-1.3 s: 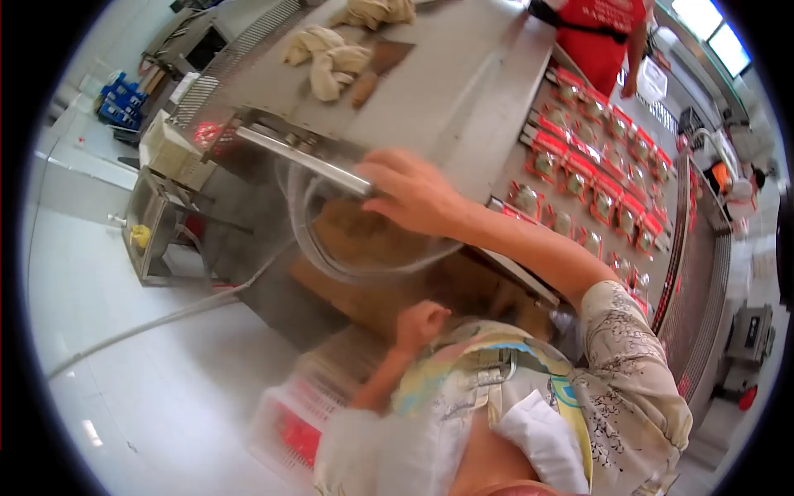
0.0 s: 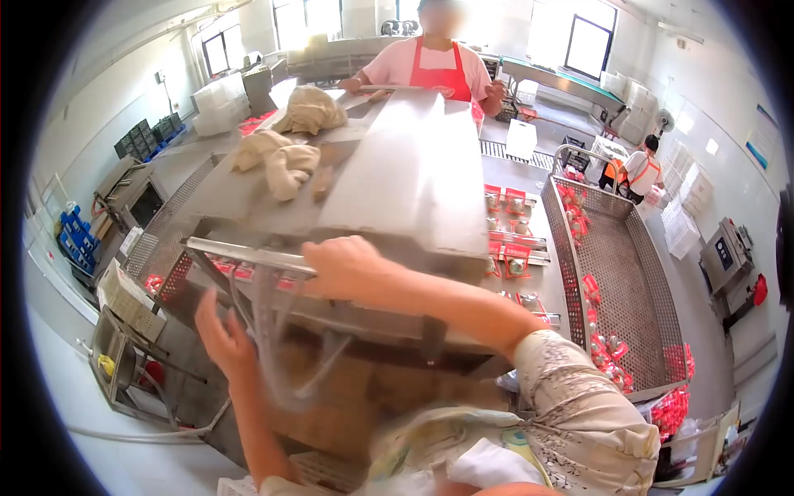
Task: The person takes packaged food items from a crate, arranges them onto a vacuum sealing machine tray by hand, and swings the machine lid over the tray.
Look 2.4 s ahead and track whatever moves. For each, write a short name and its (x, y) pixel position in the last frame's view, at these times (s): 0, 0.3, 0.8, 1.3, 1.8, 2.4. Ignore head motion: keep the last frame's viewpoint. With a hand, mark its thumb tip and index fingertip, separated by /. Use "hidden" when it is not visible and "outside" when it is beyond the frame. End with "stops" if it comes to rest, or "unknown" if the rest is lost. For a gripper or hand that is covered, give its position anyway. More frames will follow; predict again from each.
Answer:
stainless steel vacuum sealer lid with bar handle: (357, 177) (418, 194) (497, 248) (492, 244) (395, 239) (327, 227)
left hand: (227, 311)/(214, 290) (311, 276)/(311, 265) (411, 340)/(408, 338) (417, 346)/(416, 341) (313, 340)/(304, 311) (213, 269)/(201, 256)
right hand: (305, 290)/(320, 265) (448, 318)/(454, 297) (513, 354)/(509, 344) (509, 360)/(510, 349) (430, 338)/(436, 317) (271, 280)/(285, 261)

